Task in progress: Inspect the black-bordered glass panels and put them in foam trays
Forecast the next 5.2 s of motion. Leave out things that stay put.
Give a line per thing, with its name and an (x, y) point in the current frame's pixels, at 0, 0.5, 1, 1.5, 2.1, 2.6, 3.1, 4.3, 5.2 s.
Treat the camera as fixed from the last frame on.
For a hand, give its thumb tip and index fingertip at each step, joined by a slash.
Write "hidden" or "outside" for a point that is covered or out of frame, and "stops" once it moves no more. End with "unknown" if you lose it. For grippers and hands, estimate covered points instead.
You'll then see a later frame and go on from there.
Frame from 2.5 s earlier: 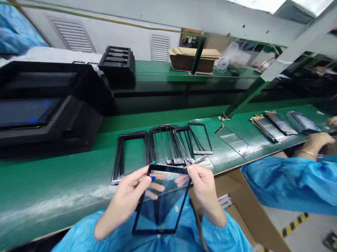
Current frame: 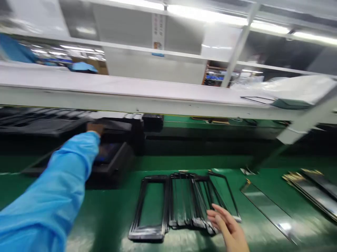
black-bordered glass panel: (271, 211) (271, 211) (271, 211) (271, 211) (248, 244) outside outside outside outside
thin black plastic frame: (224, 195) (224, 195) (212, 198) (206, 213) (187, 221) (184, 232) (180, 233) outside (188, 247)
right hand: (217, 213)/(211, 207) (211, 219)/(207, 205) (215, 223)/(205, 212) (246, 205)/(240, 196) outside (211, 250)/(214, 227) outside/(221, 229) outside/(219, 235) outside/(210, 227)

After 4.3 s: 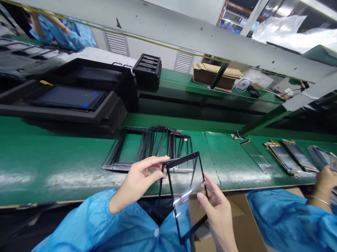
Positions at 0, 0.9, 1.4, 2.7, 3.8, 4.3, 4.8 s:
black-bordered glass panel: (188, 196) (179, 185) (177, 193) (171, 186) (160, 194) (159, 195) (166, 193)
thin black plastic frame: (179, 189) (180, 185) (176, 193) (170, 186) (159, 195) (159, 196) (165, 194)
left hand: (165, 171)/(169, 159) (165, 164)/(165, 152) (166, 172)/(167, 162) (158, 167)/(153, 159) (172, 178)/(183, 169) (161, 179)/(168, 175) (164, 169)/(170, 170)
right hand: (199, 191)/(202, 175) (189, 186)/(195, 171) (202, 173)/(201, 160) (208, 171)/(199, 179) (185, 176)/(180, 170) (189, 172)/(185, 170) (197, 167)/(186, 168)

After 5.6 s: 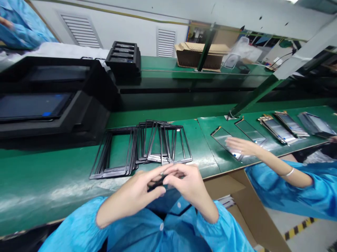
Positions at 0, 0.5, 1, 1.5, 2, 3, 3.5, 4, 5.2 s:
black-bordered glass panel: (163, 193) (169, 181) (162, 192) (140, 178) (61, 98) (54, 79) outside outside outside
thin black plastic frame: (163, 193) (169, 181) (162, 192) (140, 178) (61, 98) (54, 79) outside outside outside
stack of black foam trays: (47, 102) (47, 102) (47, 102) (47, 102) (47, 102) (53, 111) outside outside outside
left hand: (164, 188)/(171, 165) (146, 167)/(147, 157) (162, 172)/(170, 167) (98, 180)/(117, 146) (28, 108)/(50, 99) outside unknown
right hand: (167, 173)/(166, 175) (199, 165)/(196, 160) (181, 166)/(180, 163) (154, 148)/(154, 145) (158, 134)/(161, 123) (95, 106)/(90, 115) (38, 138)/(37, 147) outside (148, 177)/(141, 169)

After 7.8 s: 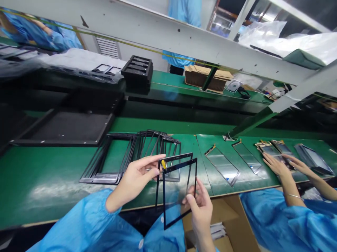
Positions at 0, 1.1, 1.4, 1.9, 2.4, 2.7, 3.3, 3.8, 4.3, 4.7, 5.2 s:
black-bordered glass panel: (180, 193) (174, 189) (172, 187) (172, 186) (173, 202) (173, 202) (169, 188) (172, 188) (167, 195) stops
thin black plastic frame: (174, 180) (173, 190) (173, 190) (172, 192) (167, 207) (166, 205) (164, 192) (162, 192) (159, 201) (159, 202) (161, 200)
left hand: (161, 169)/(166, 156) (161, 170)/(163, 156) (159, 168)/(161, 156) (161, 169)/(162, 158) (156, 180)/(159, 168) (161, 189)/(169, 170) (152, 174)/(147, 165) (150, 171)/(145, 163) (164, 183)/(168, 177) (160, 186)/(167, 182) (169, 184)/(176, 179)
right hand: (189, 192)/(195, 179) (185, 192)/(191, 178) (183, 191)/(190, 177) (188, 190)/(194, 176) (192, 175)/(189, 173) (182, 178)/(180, 175) (203, 176)/(193, 185) (200, 182)/(194, 175) (192, 187)/(186, 182) (191, 185)/(185, 182) (187, 183)/(182, 172)

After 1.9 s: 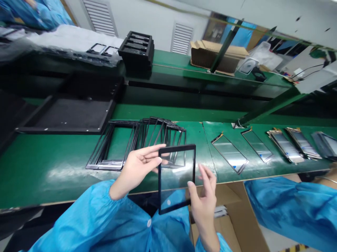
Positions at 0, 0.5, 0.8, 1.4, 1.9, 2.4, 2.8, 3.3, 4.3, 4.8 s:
black-bordered glass panel: (177, 178) (181, 200) (182, 200) (175, 182) (181, 181) (173, 190) (170, 189) (171, 188) (185, 206) (179, 180)
thin black plastic frame: (177, 178) (173, 194) (173, 193) (170, 180) (170, 180) (167, 188) (166, 188) (168, 187) (177, 202) (175, 179)
left hand: (165, 158)/(165, 146) (160, 168)/(163, 157) (165, 178)/(173, 159) (156, 163)/(150, 153) (153, 160)/(148, 151) (169, 172)/(172, 165) (165, 174)/(171, 170) (173, 173)/(181, 167) (168, 184)/(178, 162) (156, 160)/(156, 152)
right hand: (193, 178)/(200, 164) (199, 165)/(195, 161) (188, 167)/(185, 164) (210, 165)/(199, 174) (207, 172)/(201, 164) (198, 176)/(192, 171) (198, 174)/(190, 171) (193, 172)/(187, 160) (182, 170)/(176, 179) (212, 171)/(203, 164)

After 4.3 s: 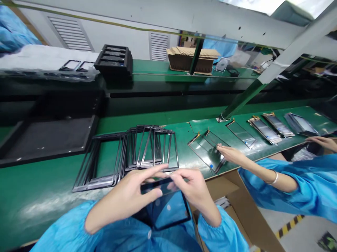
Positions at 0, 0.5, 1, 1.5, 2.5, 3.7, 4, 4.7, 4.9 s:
black-bordered glass panel: (166, 203) (160, 181) (153, 189) (145, 187) (29, 136) (36, 139) stops
thin black plastic frame: (166, 203) (160, 181) (153, 189) (145, 187) (29, 136) (36, 139) stops
black-bordered glass panel: (204, 153) (204, 153) (204, 153) (204, 153) (204, 153) (190, 178) (175, 184) stops
thin black plastic frame: (165, 150) (165, 150) (165, 150) (165, 150) (165, 150) (168, 167) (168, 172) stops
left hand: (160, 188)/(167, 165) (144, 168)/(145, 159) (134, 169)/(144, 165) (133, 171)/(137, 154) outside (154, 153)/(157, 139) (151, 164)/(153, 150) (148, 164)/(149, 151) (149, 165)/(150, 153)
right hand: (171, 172)/(167, 182) (201, 166)/(192, 162) (193, 169)/(192, 165) (189, 170)/(188, 167) (193, 162)/(190, 159) (200, 175)/(205, 161) (184, 180)/(189, 164) stops

